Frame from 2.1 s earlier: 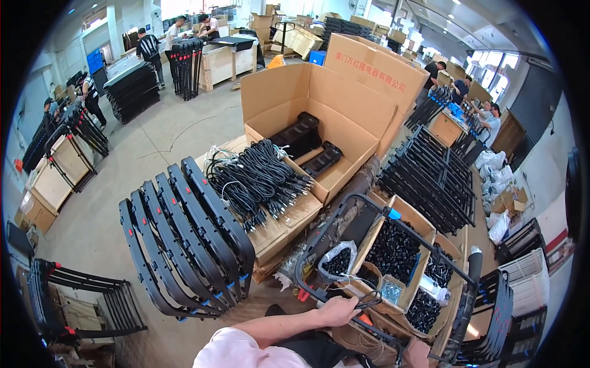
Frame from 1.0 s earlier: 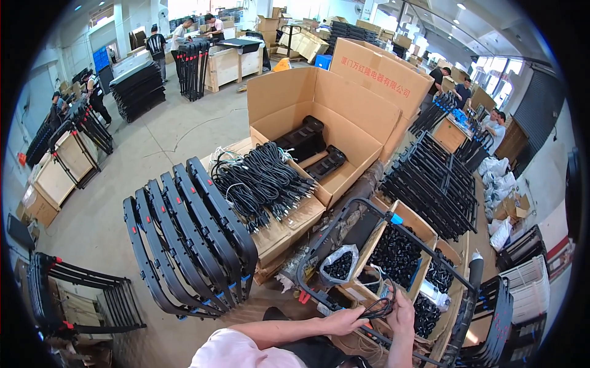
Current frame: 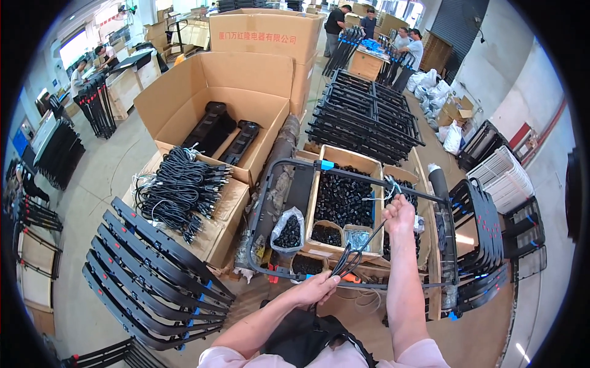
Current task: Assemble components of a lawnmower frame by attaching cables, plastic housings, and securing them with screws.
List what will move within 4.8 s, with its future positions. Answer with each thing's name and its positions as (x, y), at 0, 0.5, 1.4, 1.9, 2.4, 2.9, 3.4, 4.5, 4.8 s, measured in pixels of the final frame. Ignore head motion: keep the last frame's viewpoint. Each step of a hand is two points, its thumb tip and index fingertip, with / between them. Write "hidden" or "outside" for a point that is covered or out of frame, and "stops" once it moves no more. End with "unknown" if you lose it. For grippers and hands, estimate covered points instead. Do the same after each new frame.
black power cable with coloured wire ends: (348, 261) (362, 295) (353, 312) (317, 313) (280, 300) (274, 298) stops
left hand: (339, 278)/(332, 289) (339, 317)/(330, 307) (328, 300)/(338, 286) (313, 302)/(321, 298) (276, 286)/(282, 292) (276, 281)/(279, 288) (275, 283)/(276, 290) (271, 278)/(272, 285) (271, 279)/(273, 284)
right hand: (403, 195)/(398, 196) (429, 215)/(422, 221) (363, 310)/(359, 322) (321, 316)/(321, 324) (283, 305)/(284, 312) (276, 301)/(275, 309) (275, 302)/(274, 309) stops

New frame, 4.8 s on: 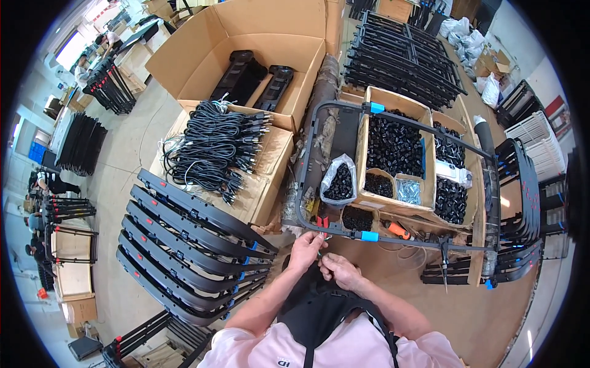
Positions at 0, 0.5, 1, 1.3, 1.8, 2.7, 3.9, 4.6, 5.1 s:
black power cable with coloured wire ends: (320, 257) (319, 254) (321, 244) (314, 252) (309, 251) (317, 232) (316, 211) stops
left hand: (321, 235)/(323, 240) (322, 233)/(322, 237) (313, 256)/(315, 257) (318, 263)/(319, 267) (301, 258)/(308, 264) (313, 256)/(316, 256) (321, 235)/(325, 238) stops
right hand: (323, 257)/(321, 265) (321, 256)/(319, 263) (324, 241)/(318, 246) (324, 241)/(320, 243) (319, 216)/(325, 222) (313, 173)/(313, 182) (312, 185)/(319, 189) (337, 192)/(338, 187) (346, 186)/(346, 183)

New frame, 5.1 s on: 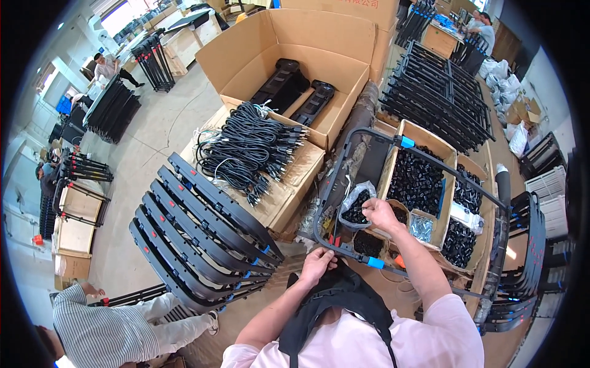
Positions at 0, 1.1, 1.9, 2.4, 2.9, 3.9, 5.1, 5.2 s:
black power cable with coloured wire ends: (335, 232) (335, 230) (334, 244) (338, 240) (339, 236) (337, 238) (331, 250) (331, 251)
small black plastic cable clip: (365, 208) (368, 203) (334, 246) (340, 248) (340, 248) (341, 248) (329, 253) (329, 253)
right hand: (364, 212)/(364, 209) (364, 204)/(365, 202) (338, 249)/(341, 242) (345, 256)/(346, 249) (368, 221)/(371, 213) (348, 249)/(349, 241) (333, 255)/(331, 253) (333, 255)/(331, 253)

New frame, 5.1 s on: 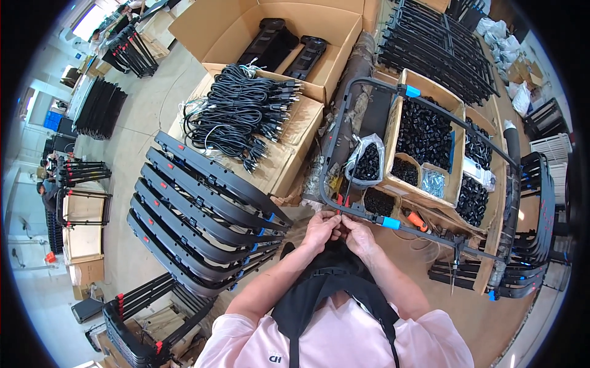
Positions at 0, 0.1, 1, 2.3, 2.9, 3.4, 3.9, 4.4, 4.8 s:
black power cable with coloured wire ends: (341, 212) (341, 212) (332, 222) (328, 218) (336, 219) (337, 219) (338, 217) (334, 214) (330, 213)
small black plastic cable clip: (339, 214) (339, 215) (330, 220) (329, 218) (330, 225) (330, 226) (335, 222) stops
red-handled pliers: (342, 198) (342, 198) (342, 198) (342, 198) (342, 198) (347, 218) (343, 245) (340, 244) (341, 241)
left hand: (339, 216)/(335, 216) (339, 217)/(336, 216) (334, 226)/(333, 221) (331, 225)/(335, 228) (328, 229)/(329, 230) (329, 228)/(333, 228) (333, 225)/(337, 223) (331, 224)/(332, 221) (329, 224)/(330, 220)
right hand: (344, 216)/(341, 214) (344, 217)/(341, 214) (339, 217)/(335, 213) (337, 222)/(335, 221) (345, 224)/(355, 214) (340, 229)/(344, 227) (341, 256)/(351, 239) (339, 254)/(349, 235) (338, 258)/(349, 230)

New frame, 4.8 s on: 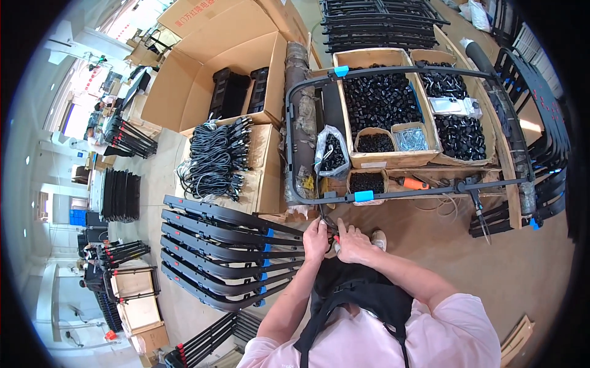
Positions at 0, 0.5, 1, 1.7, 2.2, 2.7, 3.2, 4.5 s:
black power cable with coloured wire ends: (321, 212) (320, 210) (326, 181) (329, 173) (335, 176) (335, 172) (331, 190) (324, 161)
left hand: (322, 222)/(325, 218) (321, 221)/(325, 217) (327, 169)/(325, 172) (326, 186)/(319, 187) (329, 181)/(323, 186) (328, 178)/(322, 185) (327, 178)/(322, 184) (314, 164)/(310, 166)
right hand: (342, 249)/(343, 220) (343, 252)/(345, 219) (338, 251)/(339, 219) (332, 245)/(335, 215) (323, 245)/(334, 216) (322, 241)/(332, 214) (327, 242)/(335, 218) (336, 209)/(339, 219)

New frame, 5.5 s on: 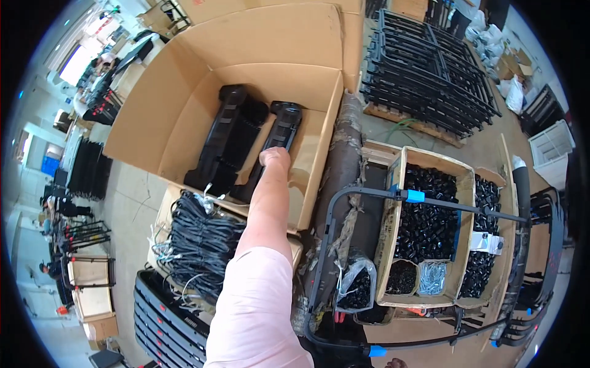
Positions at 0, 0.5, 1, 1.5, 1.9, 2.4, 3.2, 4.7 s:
black vented plastic housing: (277, 143) (279, 133) (273, 137) (346, 275) (341, 279) stops
left hand: (282, 158)/(280, 157) (282, 144)/(276, 143) (239, 130)/(245, 130) (299, 292)/(297, 278) (312, 311)/(303, 297) (286, 358)/(285, 357) outside (298, 362)/(297, 363)
right hand: (392, 359)/(391, 358) (414, 363)/(414, 360) (393, 280)/(393, 262) (346, 302)/(344, 297) (341, 302)/(342, 298) (392, 295)/(389, 290) (426, 303)/(421, 301) (408, 341)/(405, 342)

